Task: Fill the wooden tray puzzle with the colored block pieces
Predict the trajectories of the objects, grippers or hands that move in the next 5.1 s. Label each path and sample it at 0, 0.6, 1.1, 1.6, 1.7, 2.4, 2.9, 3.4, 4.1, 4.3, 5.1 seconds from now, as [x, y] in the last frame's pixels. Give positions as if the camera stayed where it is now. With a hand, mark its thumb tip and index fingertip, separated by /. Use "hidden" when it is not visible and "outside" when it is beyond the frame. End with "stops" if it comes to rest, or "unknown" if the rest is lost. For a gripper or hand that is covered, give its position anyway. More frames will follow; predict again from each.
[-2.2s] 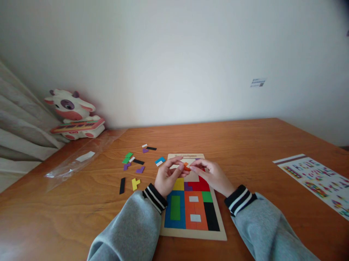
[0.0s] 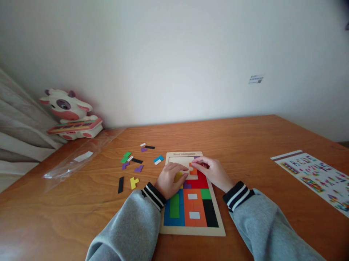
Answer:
purple L-shaped block: [139, 169] [139, 169] [139, 169] [140, 168] [141, 169] [185, 171] [187, 172] [186, 178] [191, 175] [191, 175] [188, 176]
left hand: [187, 174]/[189, 172] [186, 181]/[194, 180] [184, 179]/[190, 177] [145, 169]/[141, 167] [142, 170]/[141, 169] [183, 173]/[183, 171] [183, 174]/[186, 171] [179, 182]/[191, 174] [180, 186]/[195, 176] [179, 184]/[193, 179] [162, 163]/[164, 159]
right hand: [192, 164]/[191, 164] [193, 168]/[193, 169] [194, 164]/[195, 168] [197, 159]/[197, 163] [197, 159]/[197, 162] [191, 169]/[189, 166] [191, 168]/[189, 168] [193, 168]/[189, 168] [194, 168]/[189, 170] [193, 168]/[190, 171] [194, 163]/[192, 163]

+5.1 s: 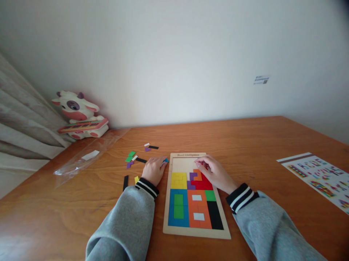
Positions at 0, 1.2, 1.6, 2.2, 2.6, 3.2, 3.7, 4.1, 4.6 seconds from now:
blue L-shaped block: [166, 160] [188, 171] [189, 171] [188, 170] [188, 172] [188, 173] [189, 170] [188, 174] [188, 173]
left hand: [165, 162]/[168, 159] [186, 169]/[180, 166] [188, 170]/[182, 169] [184, 173]/[188, 170] [183, 174]/[188, 171] [182, 177]/[189, 172] [182, 181]/[193, 177] [181, 180]/[192, 173] [181, 177]/[188, 174]
right hand: [198, 163]/[195, 163] [194, 170]/[189, 163] [192, 172]/[188, 167] [190, 166]/[184, 166] [191, 167]/[184, 166] [191, 166]/[185, 165] [192, 167]/[188, 166] [192, 169]/[188, 167] [191, 171]/[189, 168]

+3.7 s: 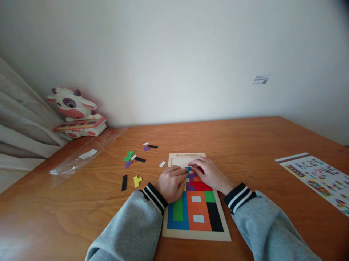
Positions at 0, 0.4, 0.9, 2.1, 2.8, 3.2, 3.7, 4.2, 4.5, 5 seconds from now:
blue L-shaped block: [189, 170] [188, 173] [187, 173] [188, 172] [189, 173] [189, 175] [191, 174] [193, 180] [193, 181] [191, 184]
wooden puzzle tray: [193, 192] [193, 192] [193, 192] [193, 192] [193, 192] [193, 192] [195, 194] [197, 203] stops
left hand: [182, 181]/[193, 177] [180, 180]/[192, 172] [181, 177]/[188, 173] [180, 181]/[190, 175] [183, 182]/[192, 181] [183, 184]/[192, 184] [180, 181]/[193, 179] [184, 188]/[194, 189] [185, 190]/[195, 191] [179, 179]/[191, 179]
right hand: [192, 167]/[188, 166] [191, 168]/[188, 167] [190, 171]/[188, 167] [191, 169]/[188, 166] [190, 169]/[189, 168] [190, 169]/[191, 171] [199, 160]/[195, 155] [196, 167]/[196, 161] [195, 171]/[194, 160] [193, 176]/[191, 163]

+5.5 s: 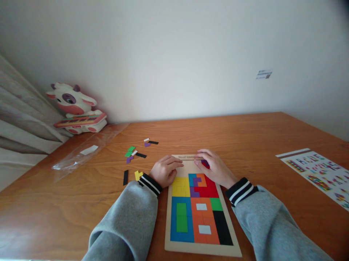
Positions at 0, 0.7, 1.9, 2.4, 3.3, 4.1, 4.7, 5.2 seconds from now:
yellow T-shaped block: [138, 175] [138, 175] [138, 175] [138, 175] [138, 175] [138, 175] [138, 175] [147, 179]
green square block: [131, 149] [131, 149] [131, 149] [137, 152] [146, 158] stops
black bar block: [154, 143] [154, 143] [154, 143] [154, 143] [154, 143] [160, 155] [158, 161] [158, 161]
black bar block: [141, 155] [141, 155] [141, 155] [143, 158] [146, 168] stops
black bar block: [126, 177] [126, 177] [126, 177] [139, 179] [142, 177] stops
small white rectangular block: [147, 140] [147, 140] [147, 140] [147, 140] [145, 140] [149, 149] [154, 157] [154, 157]
left hand: [174, 169]/[185, 168] [173, 166]/[178, 162] [131, 153]/[132, 152] [149, 159]/[145, 150] [134, 139]/[146, 139] [152, 158]/[161, 157] [155, 184]/[160, 167] [149, 183]/[153, 174]
right hand: [197, 161]/[195, 157] [201, 157]/[198, 154] [203, 155]/[204, 147] stops

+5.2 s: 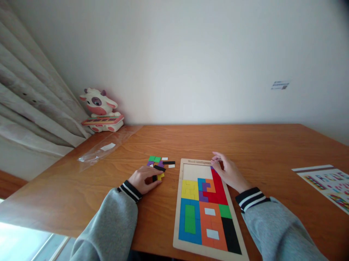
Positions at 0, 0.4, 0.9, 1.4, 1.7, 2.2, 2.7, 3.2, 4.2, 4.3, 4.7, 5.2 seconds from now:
yellow T-shaped block: [160, 176] [175, 169] [193, 159] [193, 162] [193, 166] [192, 172] [192, 178] [188, 178] stops
purple L-shaped block: [161, 164] [161, 164] [161, 164] [161, 164] [161, 164] [161, 164] [161, 164] [161, 164] [167, 165] [168, 164] [169, 165] [174, 166]
left hand: [160, 181]/[164, 174] [166, 175]/[172, 171] [187, 160]/[189, 155] [188, 166]/[190, 163] [186, 167]/[191, 164] [191, 179]/[196, 174] [186, 179]/[192, 177] [162, 173]/[163, 163] [168, 167]/[167, 162] [168, 166]/[168, 162] [170, 166]/[170, 163] [169, 163]/[173, 160]
right hand: [212, 161]/[212, 153] [213, 161]/[212, 153] [216, 158]/[214, 152] [206, 167]/[202, 163] [208, 167]/[203, 161] [208, 168]/[203, 162] [209, 167]/[205, 162] [212, 164]/[208, 159] [211, 165]/[206, 160] stops

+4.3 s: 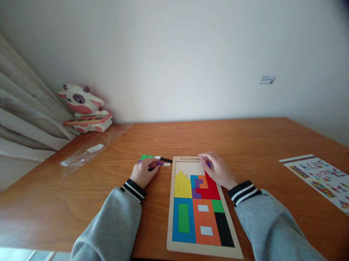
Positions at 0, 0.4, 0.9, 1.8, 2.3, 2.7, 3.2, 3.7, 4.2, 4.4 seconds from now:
purple L-shaped block: [160, 163] [161, 164] [167, 164] [178, 166] [178, 167] [179, 170] stops
left hand: [160, 165]/[160, 161] [162, 165]/[162, 162] [161, 162]/[165, 158] [178, 165]/[179, 164] [178, 165]/[179, 165] [180, 168]/[180, 168] [181, 171]/[183, 170] [176, 171]/[178, 171] [139, 165]/[144, 161] [139, 167]/[144, 162]

